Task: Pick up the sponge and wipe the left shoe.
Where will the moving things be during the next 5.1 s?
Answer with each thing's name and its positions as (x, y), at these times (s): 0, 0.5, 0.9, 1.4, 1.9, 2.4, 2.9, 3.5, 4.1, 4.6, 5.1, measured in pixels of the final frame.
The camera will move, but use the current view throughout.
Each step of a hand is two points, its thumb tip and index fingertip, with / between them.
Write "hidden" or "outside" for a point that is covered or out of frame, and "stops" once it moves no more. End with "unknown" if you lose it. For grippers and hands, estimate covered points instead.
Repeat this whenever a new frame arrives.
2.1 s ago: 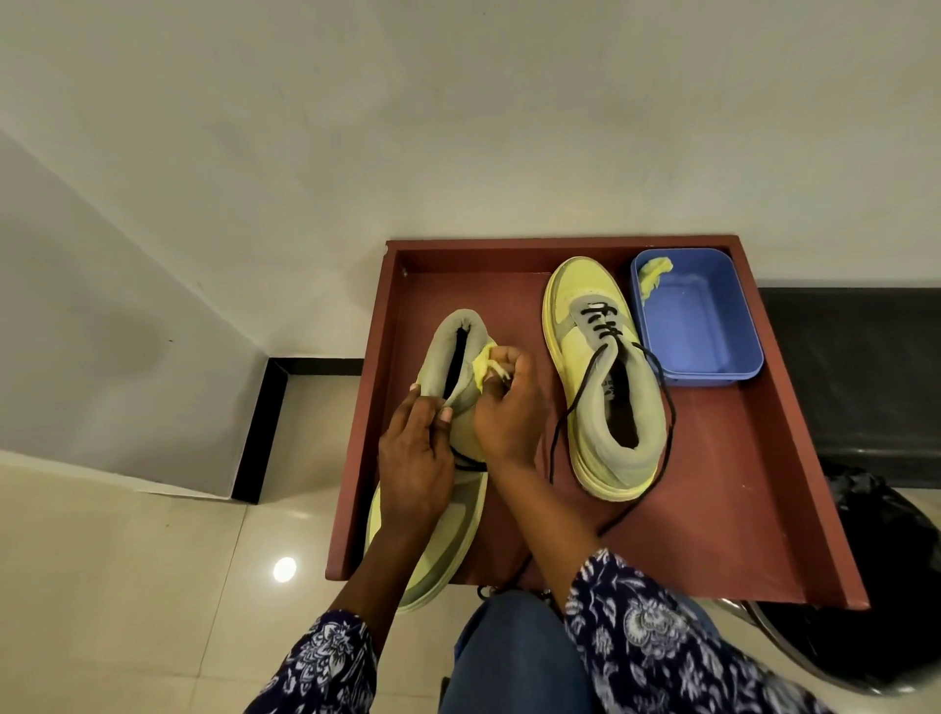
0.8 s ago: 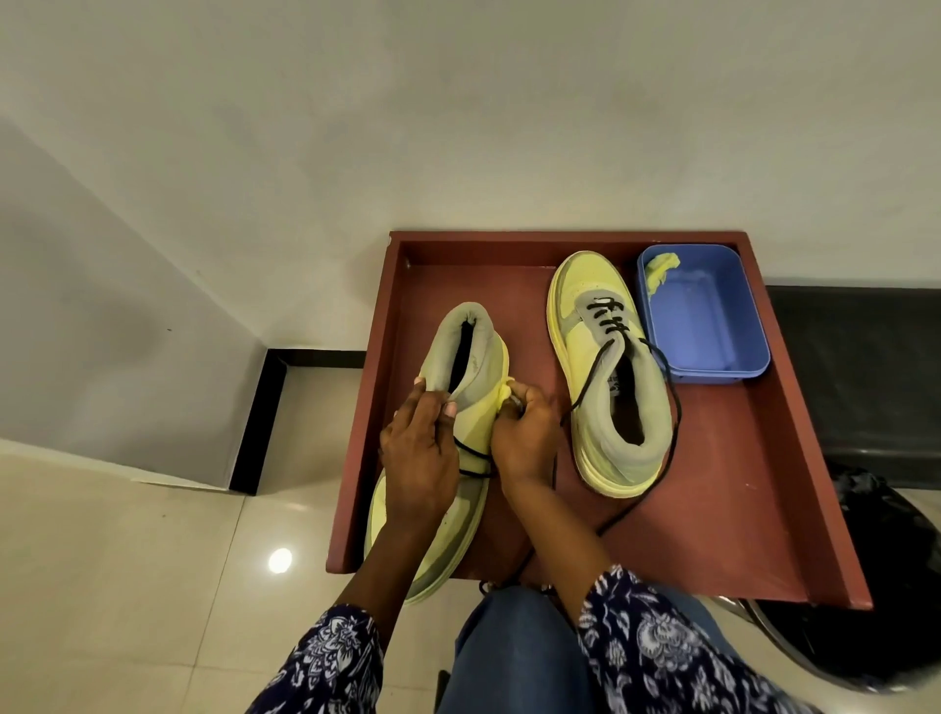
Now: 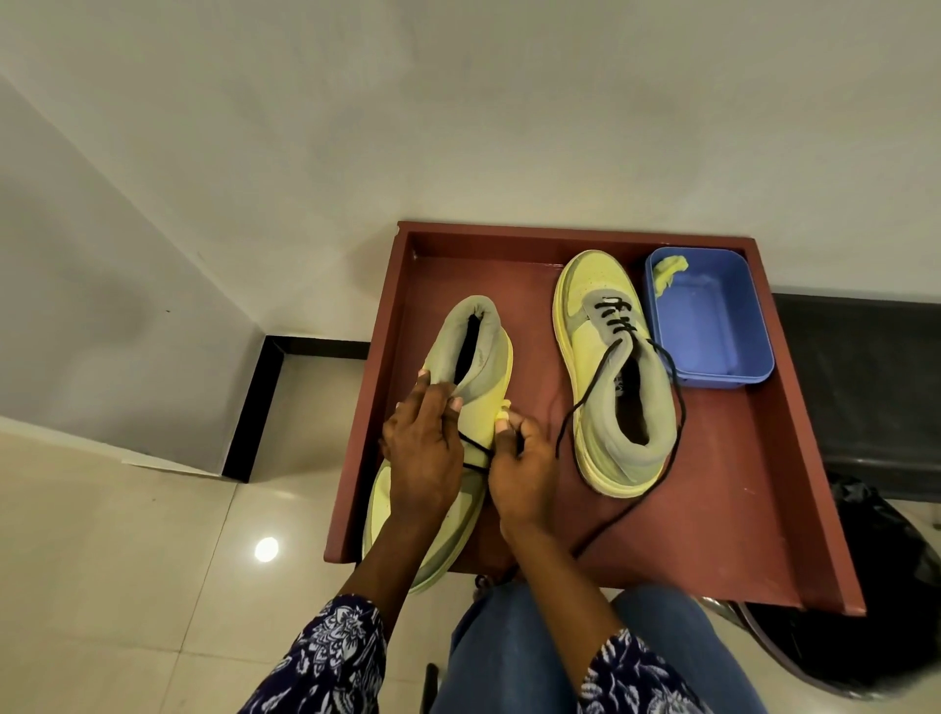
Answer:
yellow and grey sneaker: (454, 437) (453, 436) (454, 436) (454, 436) (453, 435) (453, 437) (452, 439) (490, 447) (550, 341) (501, 383) (477, 380)
crumpled yellow wipe: (503, 411) (508, 359) (508, 342) (500, 422) (500, 320) (493, 389) (519, 399) (606, 365) (649, 386) (547, 481) (543, 460)
left hand: (452, 398)/(455, 385) (448, 397)/(455, 376) (448, 395)/(454, 377) (451, 395)/(452, 379) (448, 396)/(453, 378) (451, 393)/(451, 378) (495, 361)/(470, 355) (521, 377)/(507, 376) (506, 326)/(523, 314) (474, 392)/(500, 389) (498, 445)/(513, 415)
right hand: (502, 423)/(498, 411) (511, 361)/(507, 344) (511, 354)/(507, 330) (504, 423)/(504, 397) (506, 331)/(496, 308) (489, 416)/(479, 392) (529, 425)/(514, 392) (623, 367)/(615, 334) (658, 386)/(667, 347) (560, 478)/(561, 451) (548, 467)/(557, 442)

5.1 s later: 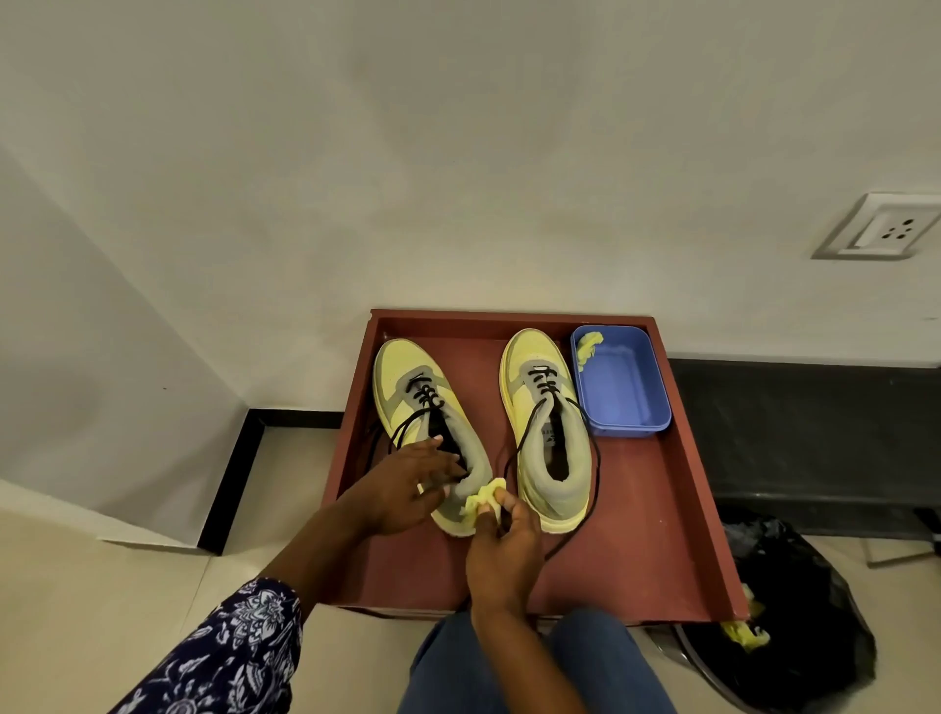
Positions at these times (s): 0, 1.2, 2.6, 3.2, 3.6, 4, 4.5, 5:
crumpled yellow wipe: (485, 499) (471, 524) (451, 520) (467, 527) (458, 528) (493, 515) (467, 516) (467, 480)
left hand: (447, 486)/(462, 464) (457, 487)/(463, 483) (456, 489)/(462, 485) (460, 489)/(462, 488) (462, 490)/(462, 492) (459, 494)/(460, 491) (437, 509)/(438, 486) (433, 509)/(437, 486)
right hand: (488, 504)/(497, 484) (474, 523)/(474, 523) (452, 524)/(452, 527) (467, 527)/(472, 523) (462, 531)/(465, 528) (492, 518)/(494, 505) (465, 519)/(466, 489) (465, 497)/(460, 466)

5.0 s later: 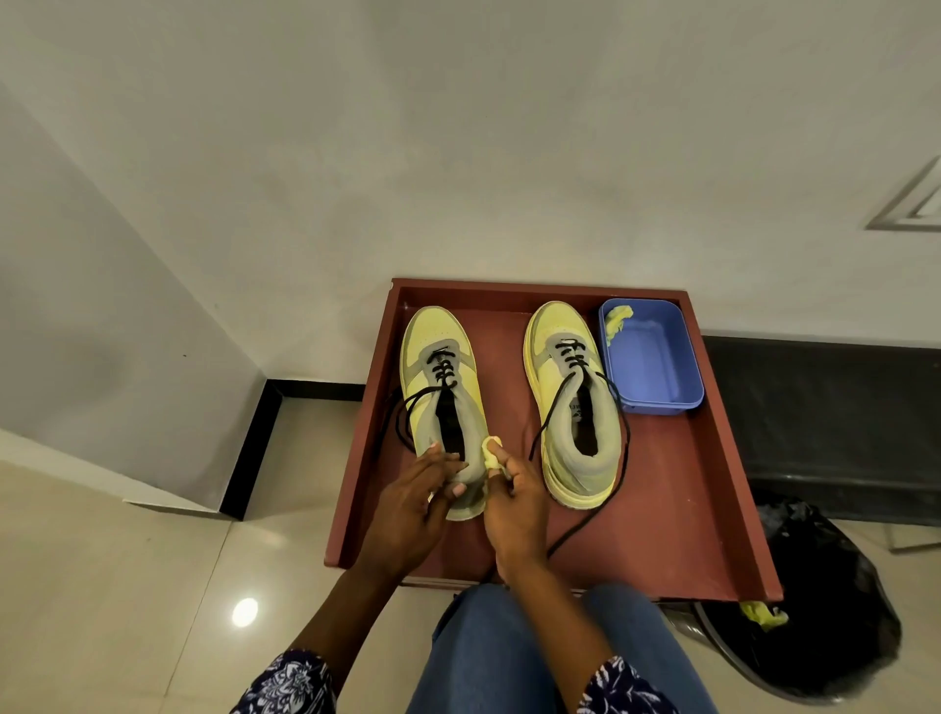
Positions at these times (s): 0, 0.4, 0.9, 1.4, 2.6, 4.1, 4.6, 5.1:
yellow and grey sneaker: (444, 411) (446, 410) (445, 410) (445, 411) (448, 428) stops
crumpled yellow wipe: (493, 453) (486, 495) (494, 460) (478, 506) (493, 410) (491, 399) (490, 448) (488, 361)
left hand: (460, 481)/(462, 458) (476, 484)/(467, 461) (469, 476)/(465, 455) (466, 469)/(464, 452) (443, 511)/(456, 499) (442, 418)/(457, 399) stops
right hand: (491, 470)/(485, 439) (489, 497)/(485, 473) (490, 480)/(472, 458) (469, 506)/(467, 499) (492, 429)/(481, 402) (492, 416)/(492, 391) (486, 461)/(489, 434) (494, 368)/(489, 346)

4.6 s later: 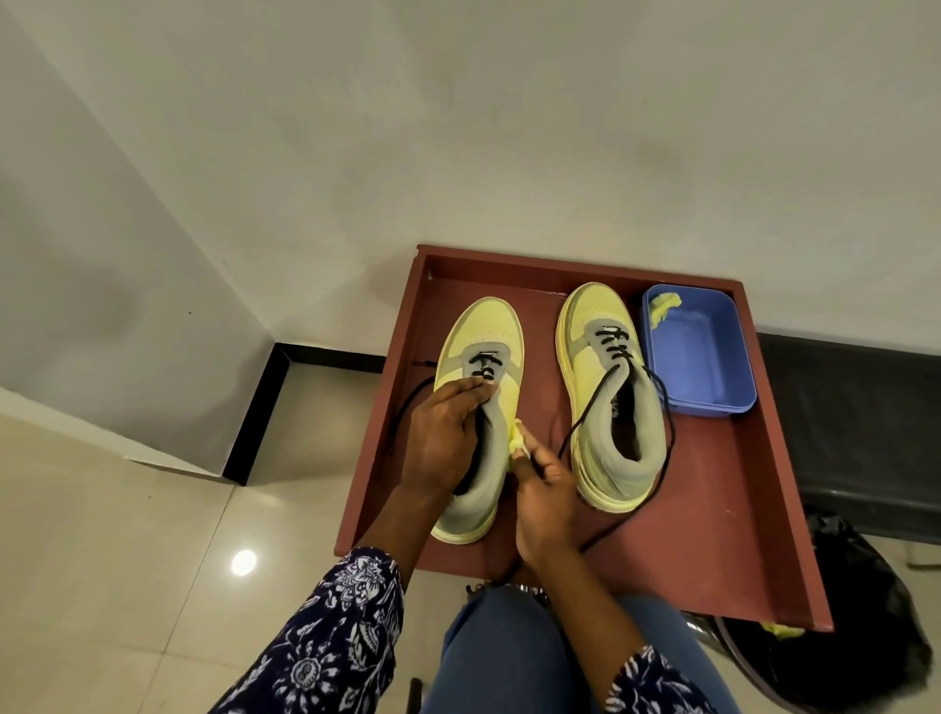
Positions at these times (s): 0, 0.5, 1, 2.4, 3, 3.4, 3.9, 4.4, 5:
crumpled yellow wipe: (516, 439) (518, 344) (521, 381) (461, 348) (494, 308) (450, 371) (450, 362) (484, 307) (490, 309)
right hand: (512, 453)/(515, 424) (525, 352)/(520, 327) (525, 387)/(518, 365) (490, 368)/(458, 356) (505, 334)/(485, 308) (462, 364)/(439, 367) (469, 359)/(453, 359) (495, 338)/(471, 307) (507, 340)/(480, 311)

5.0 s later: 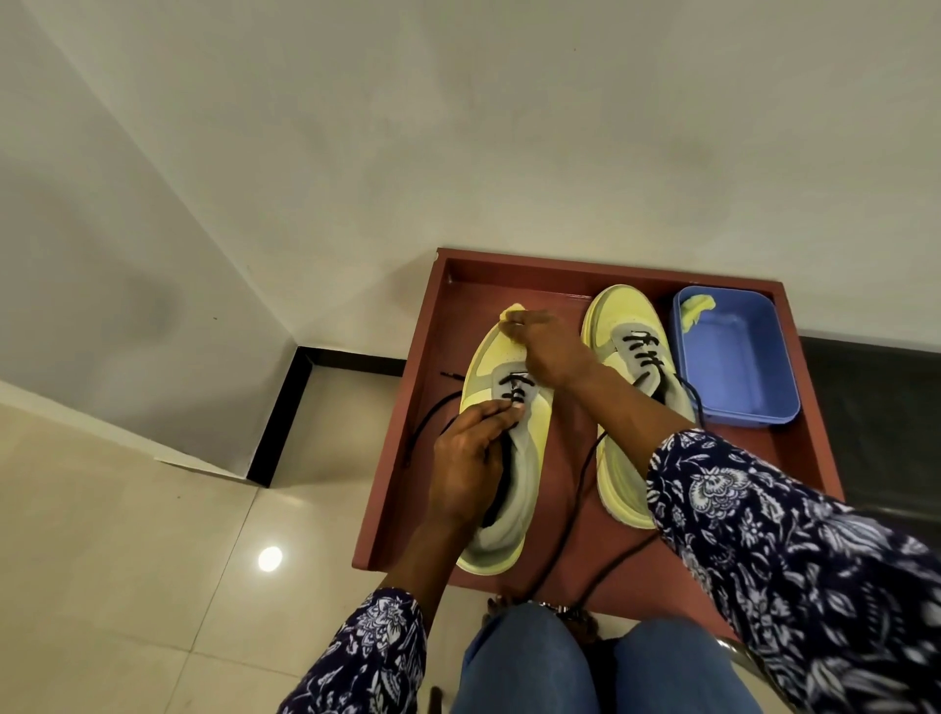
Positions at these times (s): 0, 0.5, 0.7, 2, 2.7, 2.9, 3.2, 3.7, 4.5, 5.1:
crumpled yellow wipe: (512, 314) (542, 354) (542, 381) (530, 409) (522, 508) (526, 471) (526, 441) (523, 512) (549, 394) (544, 454)
right hand: (530, 346)/(501, 316) (540, 366)/(548, 335) (541, 401)/(549, 361) (551, 419)/(532, 394) (530, 526)/(517, 490) (534, 480)/(527, 449) (538, 454)/(523, 426) (530, 522)/(519, 489) (553, 405)/(544, 391) (541, 484)/(515, 476)

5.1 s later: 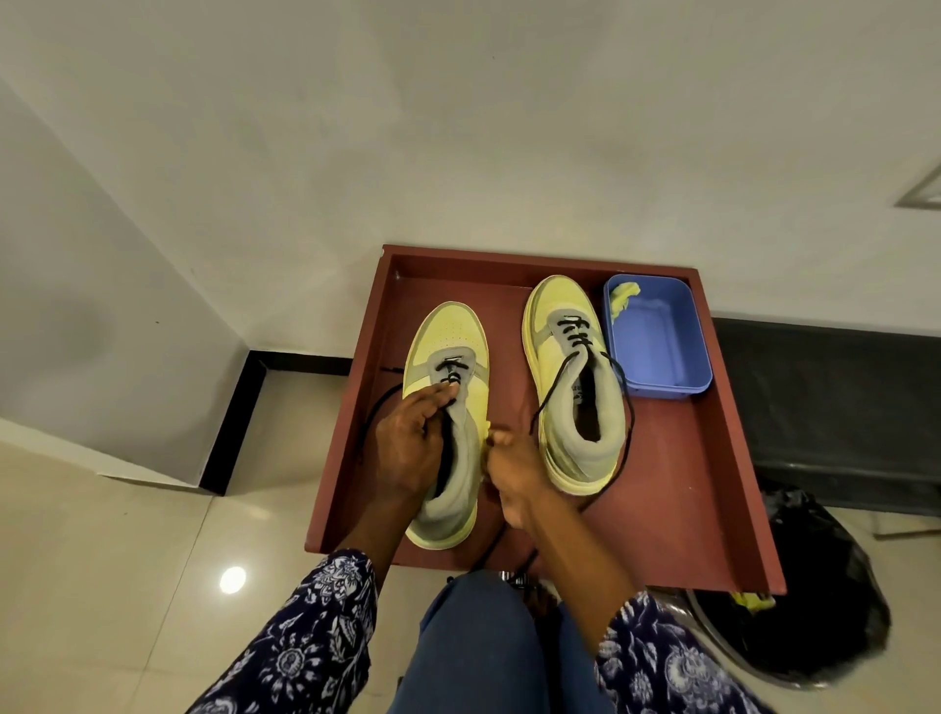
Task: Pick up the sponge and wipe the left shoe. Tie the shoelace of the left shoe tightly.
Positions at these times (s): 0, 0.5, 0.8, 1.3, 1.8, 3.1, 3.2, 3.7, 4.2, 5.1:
crumpled yellow wipe: (488, 433) (480, 507) (477, 511) (486, 500) (455, 503) (456, 520) (458, 520) (474, 529) (498, 496) (635, 357)
left hand: (429, 407)/(448, 386) (434, 404)/(451, 384) (435, 404)/(452, 382) (452, 399)/(456, 377) (451, 401)/(455, 380) (450, 400)/(454, 382) (449, 400)/(454, 383) (450, 400)/(454, 382) (447, 400)/(455, 379) (622, 387)/(640, 377)
right hand: (487, 462)/(462, 455) (485, 508)/(463, 494) (476, 520)/(456, 502) (483, 513)/(475, 500) (460, 510)/(447, 489) (456, 539)/(450, 529) (456, 532)/(452, 526) (479, 544)/(466, 539) (517, 493)/(498, 475) (649, 363)/(634, 354)

